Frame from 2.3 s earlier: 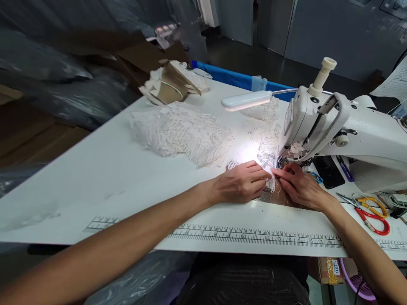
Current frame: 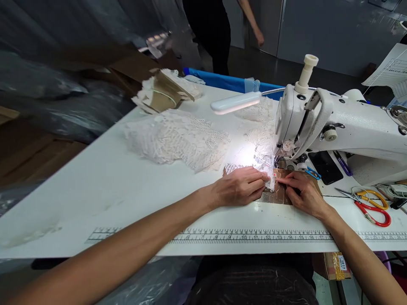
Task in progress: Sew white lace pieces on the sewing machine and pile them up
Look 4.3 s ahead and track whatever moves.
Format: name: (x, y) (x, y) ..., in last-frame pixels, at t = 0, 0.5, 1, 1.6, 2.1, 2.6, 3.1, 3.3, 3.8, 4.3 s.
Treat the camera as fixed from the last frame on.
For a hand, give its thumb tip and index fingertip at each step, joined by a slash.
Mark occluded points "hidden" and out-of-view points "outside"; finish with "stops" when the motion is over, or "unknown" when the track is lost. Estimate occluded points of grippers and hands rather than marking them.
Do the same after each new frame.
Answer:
white lace piece: (259, 169) (260, 166) (259, 166) (260, 166) (261, 166) (261, 161) (262, 161) (262, 160) (262, 157) (262, 156)
left hand: (265, 185)/(267, 186) (266, 189)/(270, 177) (265, 183)/(269, 175) (267, 185)/(271, 177) (269, 184)/(271, 175) (270, 175)/(271, 171) stops
right hand: (289, 185)/(272, 181) (282, 192)/(268, 187) (282, 192)/(268, 188) (280, 191)/(268, 187) (281, 192)/(268, 186) (282, 186)/(271, 178) (281, 186)/(273, 181) stops

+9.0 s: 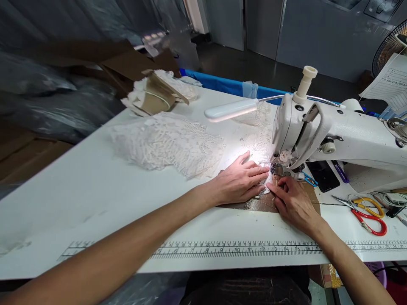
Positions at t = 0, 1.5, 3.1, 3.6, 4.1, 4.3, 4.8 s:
left hand: (265, 186)/(268, 178) (265, 183)/(264, 181) (256, 171)/(264, 167) (256, 171)/(265, 163) (262, 183)/(266, 186) (263, 174)/(264, 177) (265, 178)/(266, 181)

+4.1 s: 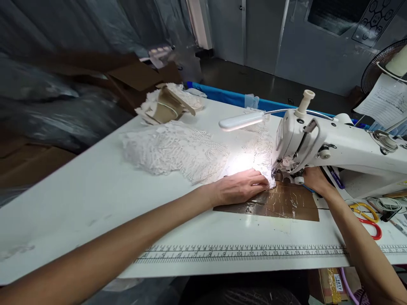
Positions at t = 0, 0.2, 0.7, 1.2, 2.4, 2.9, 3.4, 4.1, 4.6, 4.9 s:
left hand: (264, 187)/(267, 191) (265, 180)/(265, 183) (266, 183)/(267, 186) (268, 184)/(265, 187) (271, 185)/(267, 187) (269, 180)/(267, 184) (270, 185)/(267, 188) stops
right hand: (290, 167)/(293, 171) (288, 181)/(287, 183) (274, 197)/(268, 188) (274, 198)/(267, 190) (300, 175)/(293, 176) (275, 193)/(269, 185) (276, 197)/(269, 190) (275, 197)/(268, 191) (279, 192)/(271, 183) (279, 193)/(271, 184)

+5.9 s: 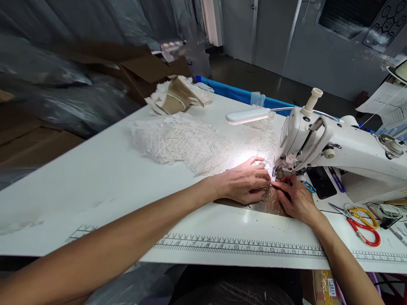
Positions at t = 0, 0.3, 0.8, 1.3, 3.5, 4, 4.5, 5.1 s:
white lace piece: hidden hidden hidden hidden (211, 167) (234, 185) (233, 189) (247, 201)
left hand: (264, 189)/(265, 191) (262, 190)/(267, 189) (262, 187)/(268, 185) (265, 187)/(269, 179) (211, 169)/(212, 175) (234, 168)/(233, 171) (236, 169)/(237, 169) (248, 171)/(254, 171)
right hand: (278, 191)/(270, 182) (277, 189)/(270, 180) (276, 193)/(271, 178) (291, 173)/(286, 183) unknown

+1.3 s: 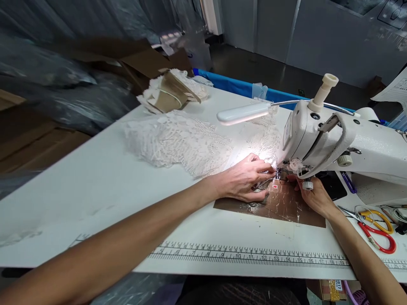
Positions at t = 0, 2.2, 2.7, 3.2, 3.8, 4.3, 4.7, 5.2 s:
white lace piece: hidden (209, 170) (236, 187) (233, 194) (249, 206) (263, 195) (256, 189) (257, 186)
left hand: (268, 189)/(273, 180) (209, 172)/(211, 178) (235, 169)/(234, 171) (235, 173)/(237, 173) (249, 174)/(256, 173) (271, 205)/(276, 188) (272, 193)/(275, 191) (272, 193)/(268, 197)

